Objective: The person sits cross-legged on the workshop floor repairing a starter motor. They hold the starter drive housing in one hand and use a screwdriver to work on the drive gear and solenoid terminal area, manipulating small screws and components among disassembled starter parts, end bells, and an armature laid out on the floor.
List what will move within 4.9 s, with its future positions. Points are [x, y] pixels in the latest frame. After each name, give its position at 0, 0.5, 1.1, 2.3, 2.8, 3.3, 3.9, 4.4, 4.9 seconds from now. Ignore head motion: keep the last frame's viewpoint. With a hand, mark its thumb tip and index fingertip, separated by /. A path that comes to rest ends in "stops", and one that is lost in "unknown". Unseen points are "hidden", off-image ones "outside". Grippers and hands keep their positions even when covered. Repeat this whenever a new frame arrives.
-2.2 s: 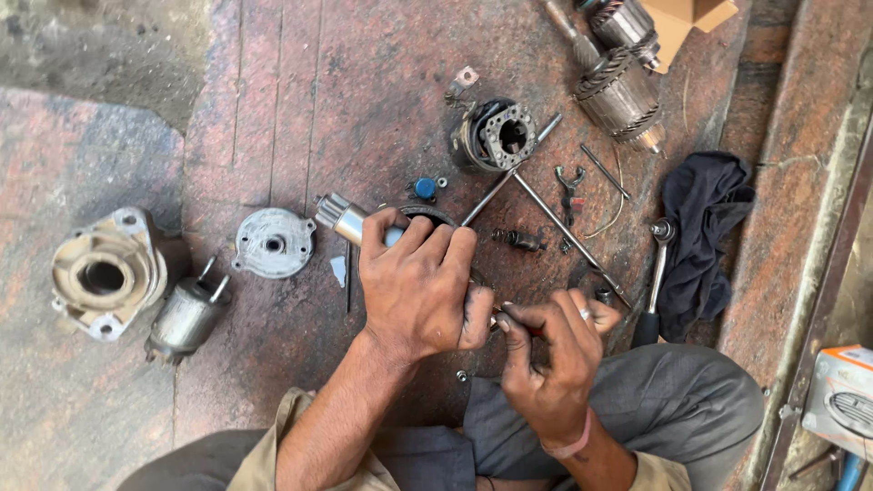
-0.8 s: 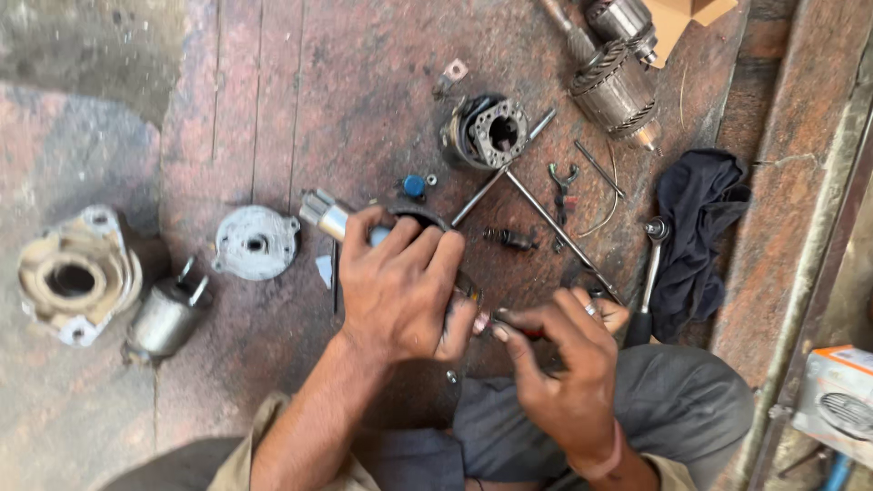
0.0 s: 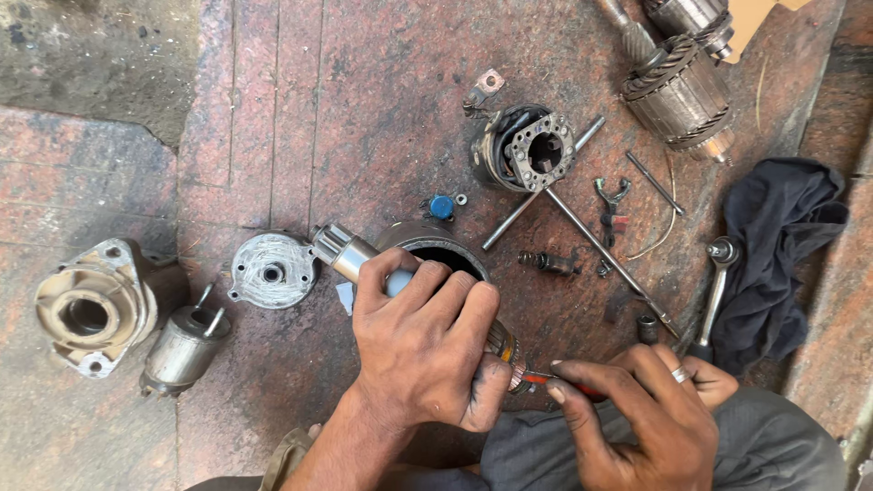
starter armature with pinion drive gear: [420, 310] [422, 315] [422, 318] [424, 328] [427, 329] [430, 330] [434, 330] stops
small red-handled screwdriver: [562, 383] [557, 401] [570, 404] [574, 413] [575, 408] [585, 415] [589, 417] [579, 408] [582, 413]
left hand: [499, 363]/[481, 299] [501, 365]/[483, 305] [499, 364]/[480, 309] [509, 366]/[483, 315] [509, 363]/[487, 313] [511, 362]/[483, 318] [510, 360]/[487, 319] [509, 361]/[489, 311] [510, 358]/[487, 319]
right hand: [552, 392]/[570, 370] [537, 396]/[558, 402] [551, 406]/[568, 402] [551, 412]/[565, 413] [545, 390]/[564, 400] [556, 410]/[586, 423] [555, 410]/[590, 424] [552, 402]/[579, 415] [553, 404]/[579, 415]

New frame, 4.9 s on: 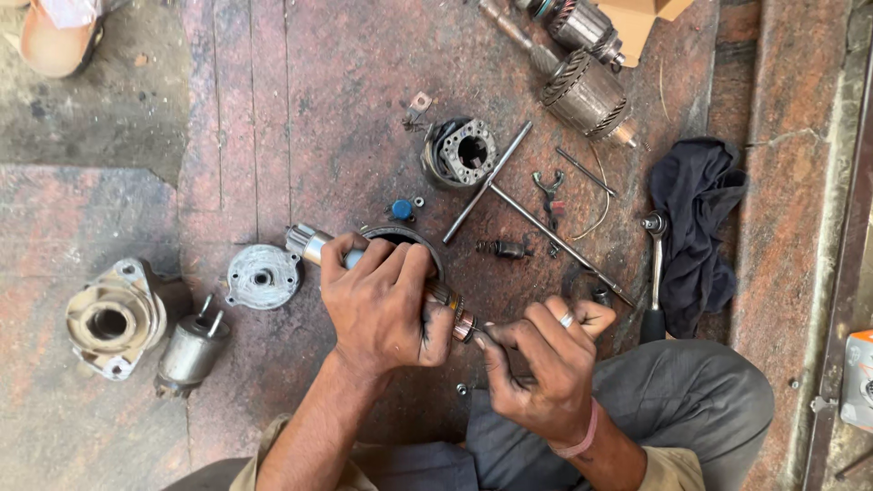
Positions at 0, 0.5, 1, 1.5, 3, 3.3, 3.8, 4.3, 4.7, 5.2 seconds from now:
small red-handled screwdriver: [503, 341] [501, 342] [502, 335] [513, 320] [500, 338] [504, 331] [512, 324] [498, 335] [495, 332] [502, 337]
right hand: [483, 338]/[500, 341] [482, 343]/[495, 341] [481, 340]/[499, 339] [491, 325]/[509, 317] [480, 340]/[501, 342] [480, 330]/[504, 336] [486, 323]/[506, 322] [478, 334]/[495, 339] [470, 323]/[490, 330] [481, 337]/[503, 340]

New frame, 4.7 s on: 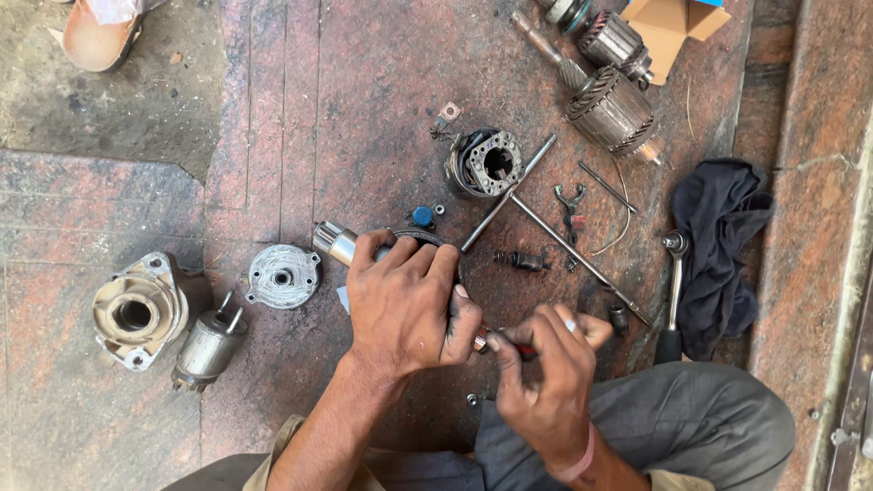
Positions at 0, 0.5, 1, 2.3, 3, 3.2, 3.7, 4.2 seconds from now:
right hand: [492, 335]/[512, 343] [502, 350]/[526, 354] [495, 344]/[514, 351] [498, 350]/[516, 354] [502, 339]/[522, 342] [503, 343]/[522, 345] [494, 348]/[510, 356] [497, 345]/[510, 354]

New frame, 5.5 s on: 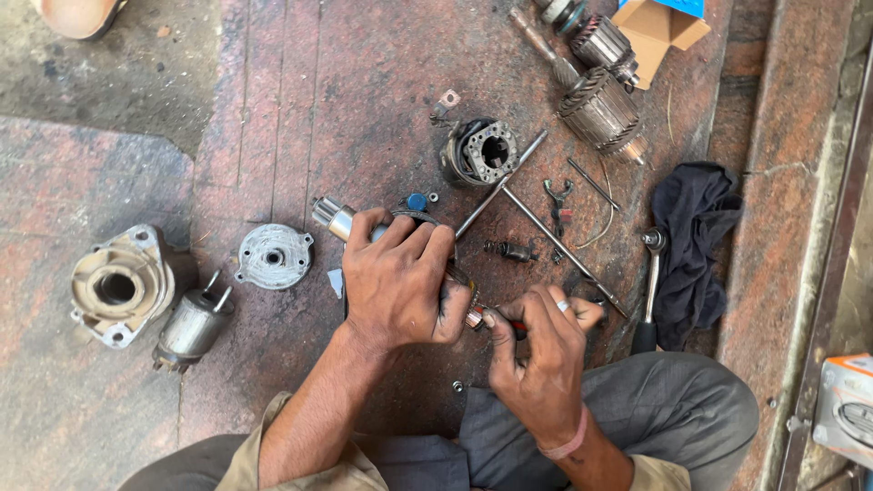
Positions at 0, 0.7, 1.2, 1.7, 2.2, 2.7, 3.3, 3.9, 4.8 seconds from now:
small red-handled screwdriver: [510, 322] [507, 324] [513, 322] [509, 322] [508, 321] [505, 320] [503, 325] [506, 326] [527, 310]
left hand: [454, 287]/[440, 251] [458, 288]/[440, 248] [456, 282]/[439, 244] [455, 282]/[436, 246] [455, 281]/[436, 246] [456, 276]/[436, 241] [456, 276]/[434, 246] [454, 279]/[433, 249] [460, 271]/[431, 250]
right hand: [488, 314]/[504, 320] [491, 326]/[507, 331] [496, 325]/[514, 328] [490, 323]/[506, 325] [491, 324]/[509, 320] [488, 316]/[505, 315] [486, 321]/[499, 322] [486, 321]/[503, 322] [506, 310]/[522, 306]

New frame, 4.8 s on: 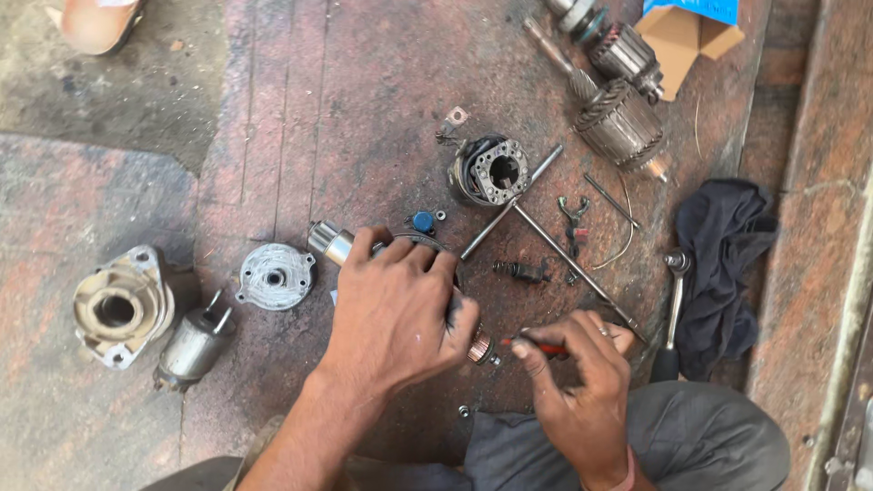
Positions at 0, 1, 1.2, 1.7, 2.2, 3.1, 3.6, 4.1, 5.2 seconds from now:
small red-handled screwdriver: [539, 346] [520, 358] [517, 365] [508, 362] [519, 374] [517, 382] [513, 379] [518, 376] [520, 388]
left hand: [465, 303]/[434, 278] [455, 322]/[437, 287] [457, 323]/[437, 286] [462, 318]/[441, 282] [465, 327]/[434, 287] stops
right hand: [515, 345]/[533, 341] [502, 359]/[516, 354] [498, 365]/[514, 361] [491, 362]/[506, 369] [493, 370]/[513, 386] [495, 375]/[510, 385] [499, 381]/[505, 379] [493, 369]/[507, 381] [500, 378]/[504, 378]

